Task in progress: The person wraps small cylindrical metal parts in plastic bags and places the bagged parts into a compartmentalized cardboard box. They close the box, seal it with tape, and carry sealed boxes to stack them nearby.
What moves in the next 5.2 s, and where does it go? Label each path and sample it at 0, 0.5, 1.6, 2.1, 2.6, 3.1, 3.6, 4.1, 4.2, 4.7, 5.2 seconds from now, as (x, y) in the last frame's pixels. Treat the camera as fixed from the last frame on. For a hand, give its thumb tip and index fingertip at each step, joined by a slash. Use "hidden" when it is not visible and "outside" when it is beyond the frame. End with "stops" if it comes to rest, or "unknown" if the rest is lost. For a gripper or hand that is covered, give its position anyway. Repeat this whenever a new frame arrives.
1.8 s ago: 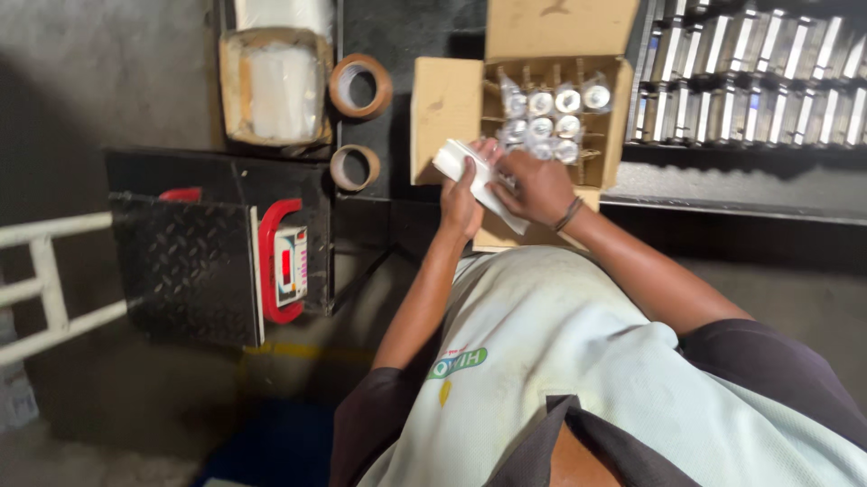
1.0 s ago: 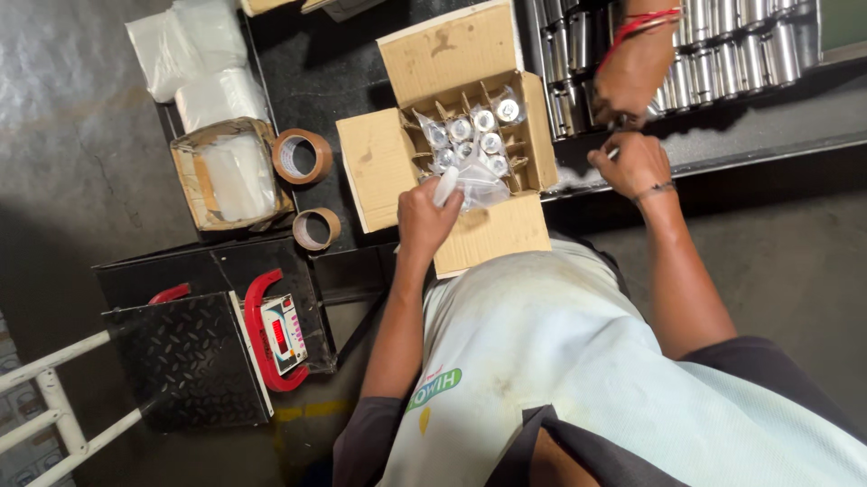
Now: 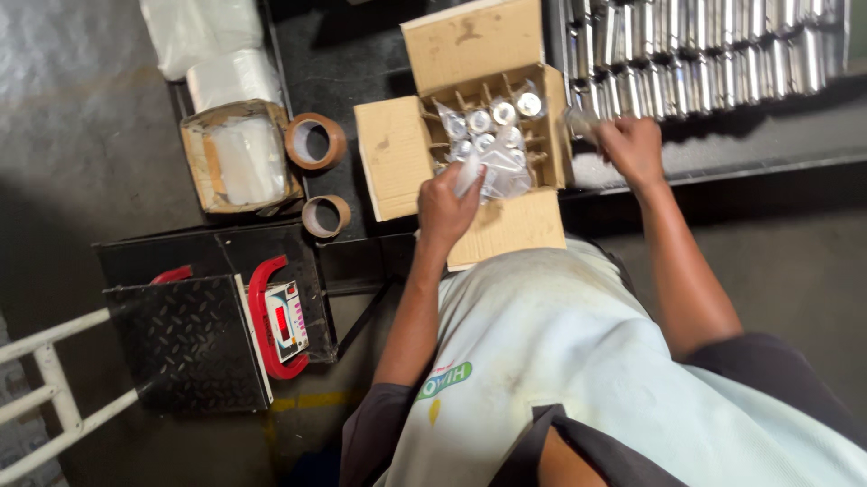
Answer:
folded stack of plastic bags: (467, 174) (455, 201) (451, 205) (437, 173) (462, 167) (428, 218) (439, 221) (443, 188) (465, 162) (448, 172) (452, 184)
steel cylinder: (584, 123) (508, 188) hidden hidden hidden hidden hidden hidden hidden hidden hidden
clear plastic bag: (503, 168) (492, 187) hidden hidden hidden hidden hidden hidden hidden hidden hidden
steel cylinder: hidden hidden hidden hidden (513, 169) (443, 130) (437, 133) stops
clear plastic bag: hidden hidden (476, 159) (465, 169) (469, 140) (425, 136) (437, 133) stops
steel cylinder: hidden hidden hidden hidden hidden hidden hidden hidden hidden (599, 36) (482, 167)
clear plastic bag: hidden hidden hidden hidden hidden hidden hidden (496, 182) (487, 172) (478, 154) (462, 170)
left hand: (484, 170)/(473, 172) (459, 168)/(463, 168) (453, 177)/(453, 166) (453, 172)/(442, 178) (480, 164)/(475, 159) (409, 175)/(421, 185) (440, 199)/(448, 190) (463, 157)/(464, 162) (479, 160)/(467, 164) (467, 169)/(457, 171) (461, 179)/(465, 174)
right hand: (593, 130)/(596, 142) (506, 180)/(500, 171) (488, 157)/(490, 161) (590, 86)/(621, 49) (547, 164)/(535, 161) (446, 141)/(441, 127) (439, 134)/(423, 109) (496, 165)/(507, 161) (505, 180)/(510, 146) (579, 54)/(607, 59) (480, 173)/(473, 153)

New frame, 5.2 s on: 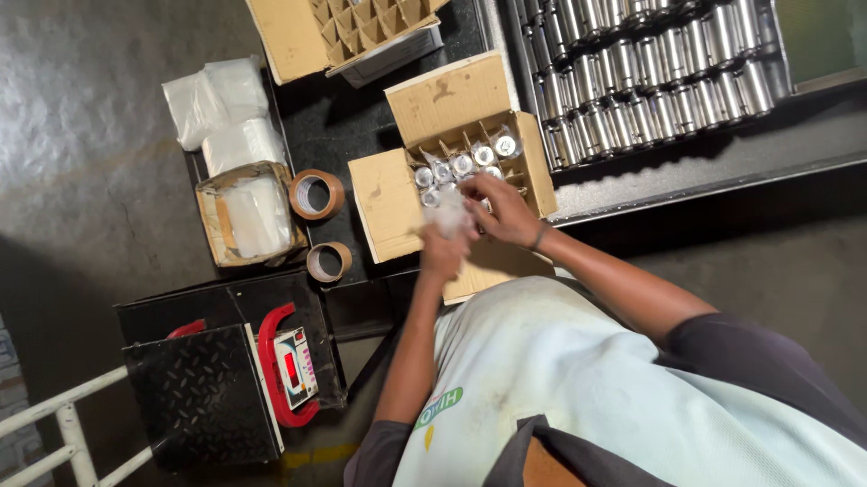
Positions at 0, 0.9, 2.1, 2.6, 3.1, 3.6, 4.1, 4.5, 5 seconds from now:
folded stack of plastic bags: (444, 223) (418, 273) (444, 246) (446, 211) (448, 217) (460, 229) (427, 270) (433, 267) (433, 259)
steel cylinder: (470, 206) (413, 166) (416, 159) stops
clear plastic bag: (451, 210) (406, 164) (416, 159) stops
steel cylinder: hidden hidden hidden hidden (585, 133) (491, 204) (512, 184) (450, 155) (435, 147)
clear plastic bag: hidden hidden hidden (481, 204) (475, 196) (466, 216) (479, 188) (441, 156) (435, 147)
left hand: (453, 218)/(456, 213) (404, 239)/(410, 251) (424, 221)/(427, 205) (467, 211)/(463, 211) (464, 210)/(461, 220) (471, 222)/(475, 222) (414, 238)/(416, 246) (428, 243)/(432, 233) (433, 238)/(437, 230)
right hand: (469, 211)/(462, 194) (405, 159)/(401, 141) (442, 221)/(448, 217) (502, 205)/(496, 174) (568, 147)/(593, 157) (484, 211)/(481, 190) (517, 190)/(515, 169) (439, 168)/(437, 129) (438, 144)/(443, 133)

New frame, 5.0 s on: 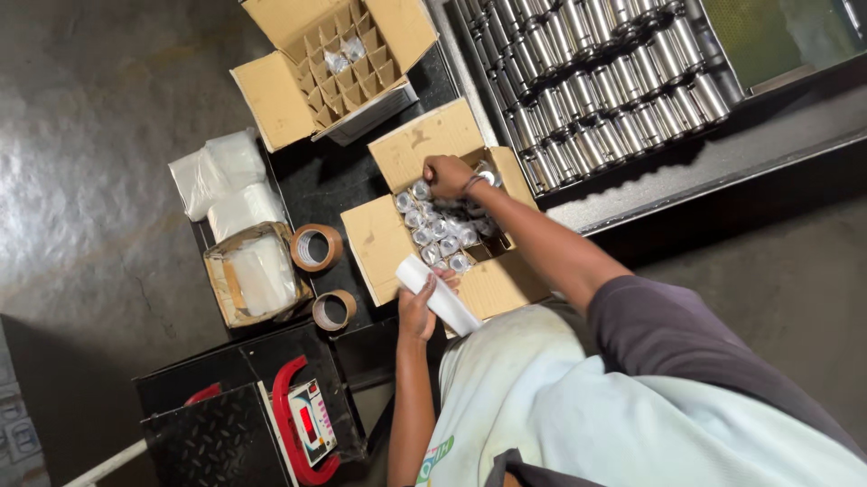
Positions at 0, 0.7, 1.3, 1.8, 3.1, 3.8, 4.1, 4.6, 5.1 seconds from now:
folded stack of plastic bags: (436, 295) (465, 271) (438, 244) (440, 271) (446, 246) (464, 240) (452, 263) (440, 292) (435, 296)
steel cylinder: hidden hidden (506, 176) (491, 226) (441, 181) stops
clear plastic bag: hidden (488, 261) (454, 224) (464, 227) (441, 181) stops
steel cylinder: hidden hidden hidden hidden hidden (512, 231) (492, 247) (453, 165) (459, 170)
clear plastic bag: hidden hidden hidden hidden (477, 233) (481, 220) (479, 244) (444, 168) (459, 170)
left hand: (433, 275)/(437, 266) (471, 245)/(471, 239) (449, 232)/(446, 235) (429, 235)/(437, 241) (459, 238)/(454, 241) (481, 231)/(481, 234) (441, 230)/(450, 237) (425, 255)/(431, 268) (420, 262)/(426, 274)
right hand: (426, 185)/(430, 174) (485, 249)/(473, 217) (523, 170)/(520, 188) (494, 234)/(487, 214) (574, 170)/(595, 158) (533, 226)/(524, 230) (485, 239)/(478, 224) (443, 171)/(451, 155) (449, 169)/(452, 162)

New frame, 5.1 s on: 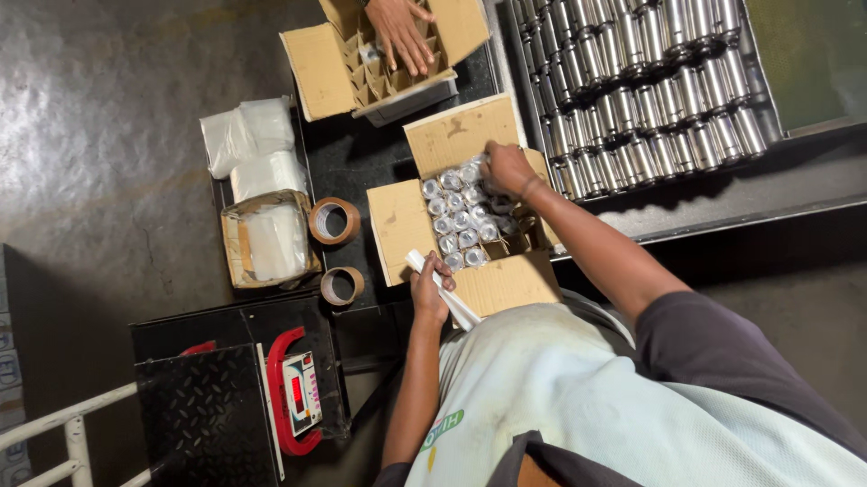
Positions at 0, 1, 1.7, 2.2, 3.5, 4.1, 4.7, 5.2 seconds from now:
folded stack of plastic bags: (442, 288) (462, 262) (476, 234) (485, 233) (478, 262) (465, 237) (484, 240) (503, 241)
steel cylinder: hidden hidden (657, 155) (640, 191) hidden hidden hidden hidden
clear plastic bag: hidden (505, 252) (499, 236) (512, 232) hidden hidden hidden hidden
steel cylinder: hidden hidden hidden hidden hidden hidden (640, 111) (530, 225)
clear plastic bag: hidden hidden hidden hidden (516, 232) (493, 217) (513, 223) (513, 213)
left hand: (432, 252)/(436, 266) (476, 230)/(481, 225) (489, 229)/(486, 233) (500, 227)/(497, 229) (487, 237)/(486, 229) (478, 237)/(470, 240) (500, 236)/(491, 240) (510, 229)/(513, 233)
right hand: (476, 166)/(480, 159) (507, 225)/(506, 215) (651, 168)/(673, 163) (654, 190)/(649, 205) (514, 225)/(518, 230) (616, 158)/(651, 120) (618, 130)/(645, 133) (544, 237)/(543, 232)

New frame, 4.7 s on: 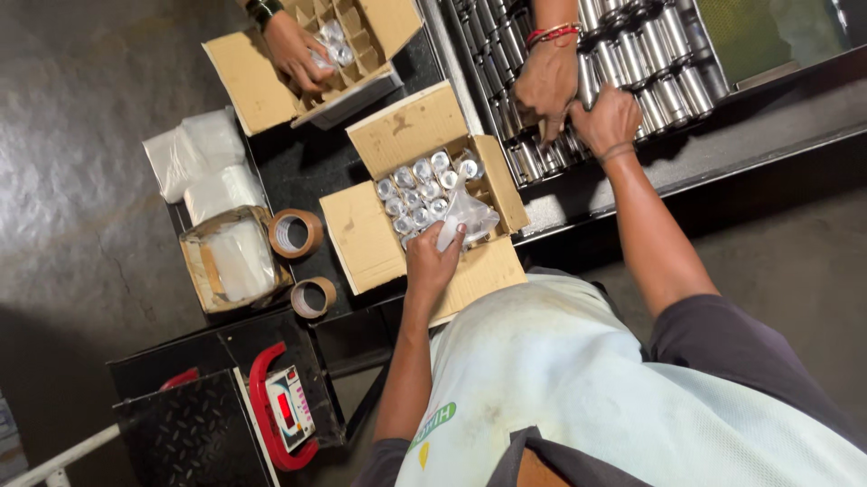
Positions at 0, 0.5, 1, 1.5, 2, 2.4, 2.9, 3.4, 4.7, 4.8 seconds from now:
folded stack of plastic bags: (448, 233) (467, 231) (433, 265) (438, 258) (463, 214) (434, 221) (470, 218) (445, 262) (452, 225) (453, 225)
steel cylinder: (588, 81) (490, 213) (482, 236) stops
clear plastic bag: (471, 214) (471, 203) (467, 235) (477, 238) stops
steel cylinder: hidden hidden hidden hidden hidden (546, 86) (494, 203) (504, 228) (497, 230) (497, 230)
clear plastic bag: hidden hidden hidden hidden (482, 224) (447, 212) (476, 212) (504, 228) (497, 230) (497, 230)
steel cylinder: hidden hidden hidden hidden hidden hidden hidden hidden (590, 137) (561, 164)
left hand: (463, 227)/(456, 232) (472, 219)/(477, 222) (426, 231)/(430, 235) (445, 234)/(447, 227) (475, 218)/(474, 222) (444, 217)/(440, 223) (474, 213)/(480, 211) (448, 230)/(451, 230) (464, 221)/(459, 225) (465, 218)/(459, 223)
right hand: (571, 102)/(597, 102) (508, 221)/(508, 216) (487, 251)/(487, 225) (471, 236)/(478, 222) (488, 224)/(483, 197) (533, 106)/(560, 98) (492, 214)/(481, 199) (504, 240)/(496, 222) (583, 154)/(601, 155) (570, 168)/(574, 179)

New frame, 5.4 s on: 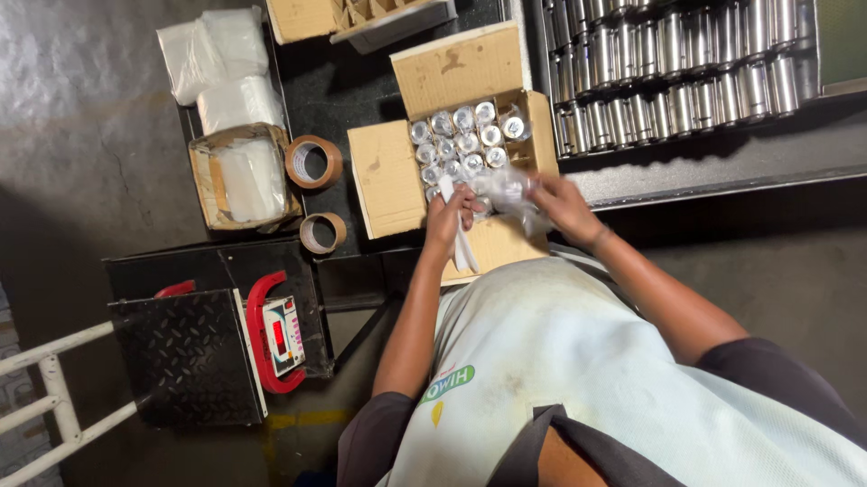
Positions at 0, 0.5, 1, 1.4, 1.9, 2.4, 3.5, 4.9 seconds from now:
folded stack of plastic bags: (457, 223) (468, 221) (465, 191) (441, 179) (456, 171) (452, 212) (482, 185) (448, 229)
clear plastic bag: (504, 191) (524, 175) stops
steel cylinder: hidden hidden hidden hidden (541, 159) (521, 174) (521, 152) (521, 152)
clear plastic bag: hidden hidden (513, 196) (461, 175) (481, 167) (509, 173) (521, 152) (521, 152)
clear plastic bag: hidden hidden hidden hidden hidden hidden (498, 209) (509, 108)
left hand: (463, 184)/(468, 191) (471, 199)/(475, 191) (484, 182)/(483, 183) (461, 181)/(451, 182) (473, 171)/(470, 174) (457, 178)/(463, 184) (494, 184)/(489, 190) (448, 194)/(457, 204)
right hand: (524, 192)/(519, 183) (520, 169)/(511, 154) (512, 178)/(520, 170) (543, 132)/(558, 98) (551, 143)/(541, 161) (517, 178)/(518, 170) (504, 203)/(506, 177) (517, 119)/(521, 88)

